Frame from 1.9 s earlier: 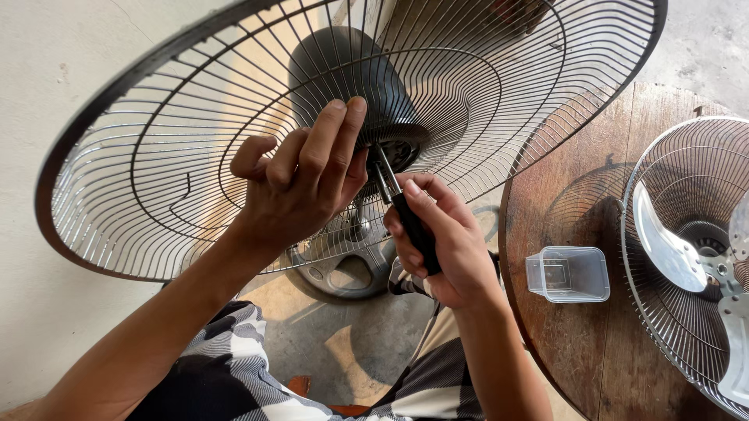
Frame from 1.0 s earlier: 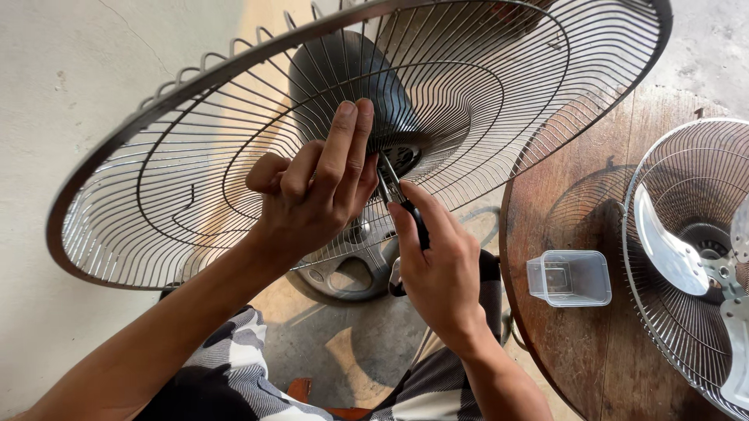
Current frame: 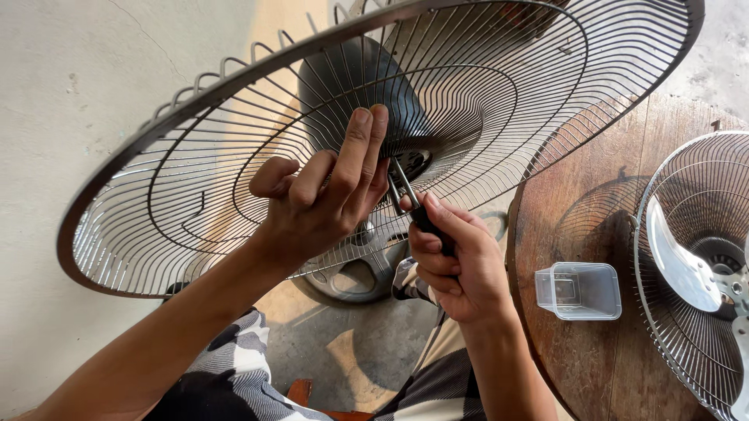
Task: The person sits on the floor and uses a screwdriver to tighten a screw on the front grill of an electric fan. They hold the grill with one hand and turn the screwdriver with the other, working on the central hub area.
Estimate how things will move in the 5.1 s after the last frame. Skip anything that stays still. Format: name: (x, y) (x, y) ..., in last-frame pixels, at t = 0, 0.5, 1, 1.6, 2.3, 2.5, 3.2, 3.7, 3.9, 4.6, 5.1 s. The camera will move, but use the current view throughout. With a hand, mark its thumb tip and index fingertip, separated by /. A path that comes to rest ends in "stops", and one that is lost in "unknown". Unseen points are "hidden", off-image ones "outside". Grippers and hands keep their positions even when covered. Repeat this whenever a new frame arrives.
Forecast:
fan's dark wire rear grill: (377, 149) (381, 149) (380, 149) (375, 148) (375, 147) (375, 146) (372, 153) (363, 149) (362, 152) stops
left hand: (370, 160)/(373, 119) (375, 159)/(375, 119) (368, 159)/(374, 120) (370, 152)/(371, 115) (371, 153)/(373, 117) (373, 153)/(374, 116) (363, 168)/(367, 125) (355, 173)/(357, 122) (349, 185)/(340, 121) (342, 176)/(345, 127) (339, 181)/(341, 134)
right hand: (438, 197)/(406, 203) (436, 191)/(409, 199) (415, 213)/(422, 181) (411, 207)/(412, 185) (430, 191)/(412, 189) (435, 189)/(417, 193) (431, 194)/(418, 194) (412, 218)/(420, 195) (416, 224)/(426, 199) (405, 221)/(408, 199) (419, 216)/(404, 202)

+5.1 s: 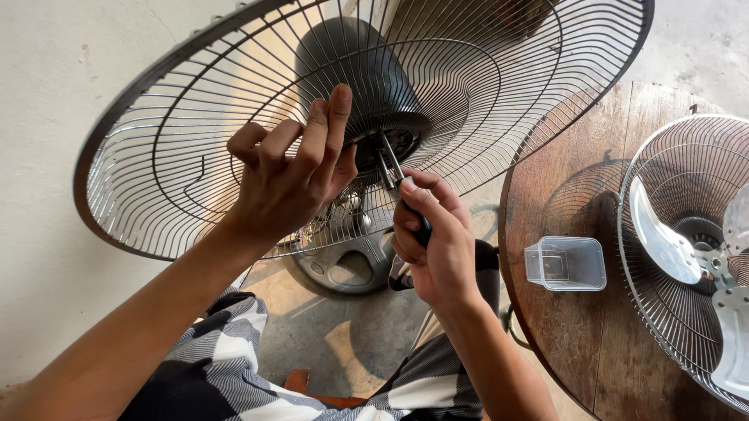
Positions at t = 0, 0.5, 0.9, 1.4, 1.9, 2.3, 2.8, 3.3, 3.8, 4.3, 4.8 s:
black-handled screwdriver: (405, 193) (404, 189) (403, 193) (397, 192) (393, 191) (396, 196) (465, 199) (590, 159) (580, 125) (586, 116) (580, 123)
fan's dark wire rear grill: (363, 126) (360, 126) (357, 123) (358, 125) (360, 122) (364, 123) (352, 126) (354, 141) (347, 144) (367, 137) (347, 135)
left hand: (336, 155)/(338, 103) (335, 155)/(334, 105) (333, 158)/(329, 107) (346, 153)/(333, 103) (343, 157)/(329, 105) (346, 154)/(330, 104) (338, 163)/(319, 98) (238, 123)/(144, 60) (202, 102)/(116, 66) (189, 109)/(112, 86) (200, 84)/(110, 57)
right hand: (414, 186)/(399, 174) (422, 182)/(397, 182) (417, 185)/(390, 181) (387, 192)/(394, 181) (394, 188)/(392, 181) (406, 181)/(398, 177) (460, 206)/(465, 179) (536, 150)/(614, 124) (557, 107)/(637, 69) (563, 99)/(666, 62) (559, 110)/(648, 79)

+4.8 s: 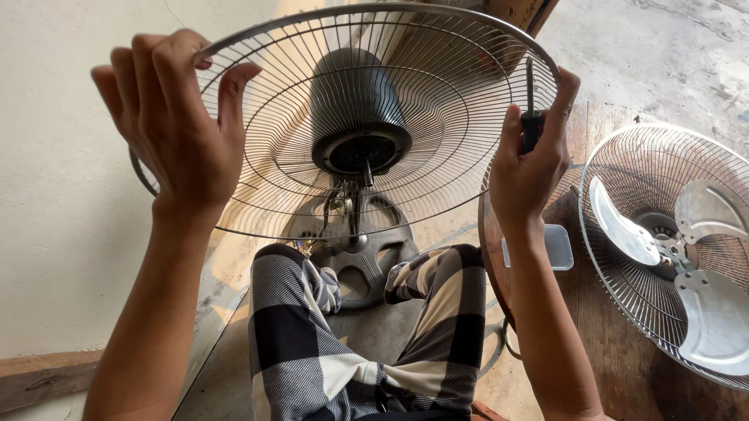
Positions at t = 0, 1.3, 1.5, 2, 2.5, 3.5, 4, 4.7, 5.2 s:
black-handled screwdriver: (531, 118) (487, 183) (441, 196) (407, 191) (405, 186) (408, 188) (408, 187) (410, 183) (407, 188)
fan's dark wire rear grill: (353, 126) (364, 129) (364, 129) (370, 132) (367, 134) (375, 130) (372, 127) (371, 115) (370, 103)
left hand: (255, 79)/(204, 58) (300, 178)/(244, 160) (342, 193)/(345, 180) (379, 191)/(379, 171) (385, 190)/(383, 175) (389, 192)/(392, 175) (384, 190)/(390, 178) (383, 188)/(388, 175) (395, 182)/(407, 175)
right hand: (516, 110)/(574, 82) (481, 191)/(534, 132) (437, 209)/(447, 178) (404, 201)/(410, 179) (401, 196)/(409, 174) (421, 188)/(404, 179) (422, 183)/(402, 175) (406, 193)/(418, 175) (404, 200)/(409, 185)

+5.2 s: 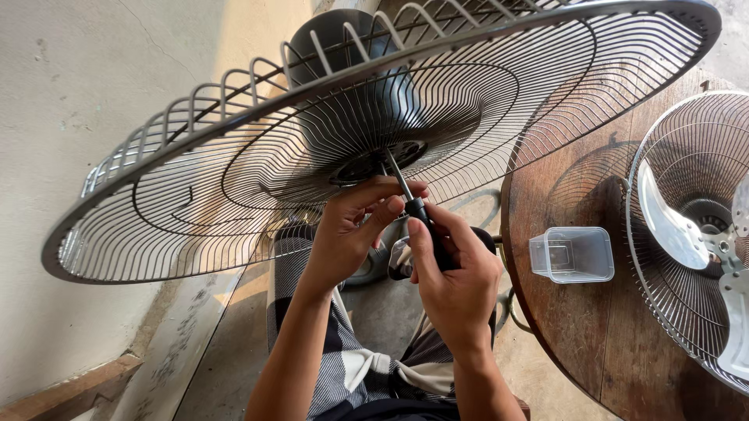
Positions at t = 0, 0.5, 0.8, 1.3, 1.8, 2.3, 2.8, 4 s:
black-handled screwdriver: (417, 210) (408, 215) (411, 215) (408, 215) (409, 217) (405, 215) (405, 215) (400, 221)
left hand: (402, 204)/(416, 192) (393, 193)/(405, 195) (394, 202)/(411, 197) (401, 212)/(408, 197) (400, 212)/(406, 200) (399, 215)/(414, 209) (396, 214)/(405, 213) (397, 219)/(412, 225)
right hand: (412, 227)/(419, 204) (408, 262)/(429, 227) (418, 268)/(429, 245) (423, 263)/(417, 247) (412, 282)/(429, 254) (423, 274)/(417, 260) (407, 281)/(427, 254) (396, 286)/(407, 270)

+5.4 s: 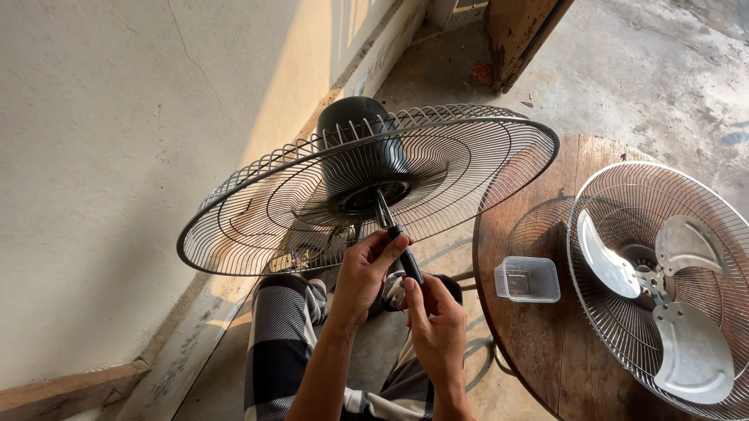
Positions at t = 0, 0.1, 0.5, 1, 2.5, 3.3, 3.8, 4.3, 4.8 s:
left hand: (401, 240)/(408, 243) (401, 240)/(408, 241) (400, 237)/(407, 241) (402, 235)/(407, 240) (391, 231)/(402, 237) (396, 236)/(394, 248) (359, 231)/(344, 222) (317, 170)/(331, 156) (347, 170)/(323, 165)
right hand: (409, 284)/(406, 280) (407, 284)/(404, 279) (407, 282)/(405, 276) (407, 280)/(406, 275) (422, 268)/(400, 292) (402, 276)/(396, 283) (399, 277)/(386, 287) (395, 266)/(387, 280) (414, 255)/(394, 278)

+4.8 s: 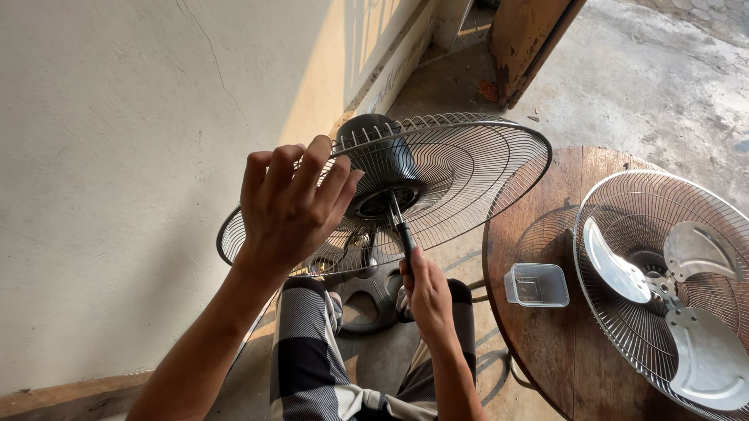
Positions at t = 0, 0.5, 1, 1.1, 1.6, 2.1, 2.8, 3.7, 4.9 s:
left hand: (357, 171)/(335, 166) (342, 186)/(333, 173) (359, 232)/(361, 226) (373, 228)/(377, 228) (390, 224)/(395, 218) (394, 237)/(395, 228) (398, 235)/(398, 230) (386, 233)/(391, 218) (396, 232)/(395, 223)
right hand: (421, 252)/(402, 275) (422, 247)/(409, 275) (423, 247)/(408, 274) (424, 246)/(410, 273) (423, 246)/(412, 272) (419, 246)/(413, 272) (403, 264)/(408, 251) (402, 256)/(387, 253) (414, 247)/(391, 260)

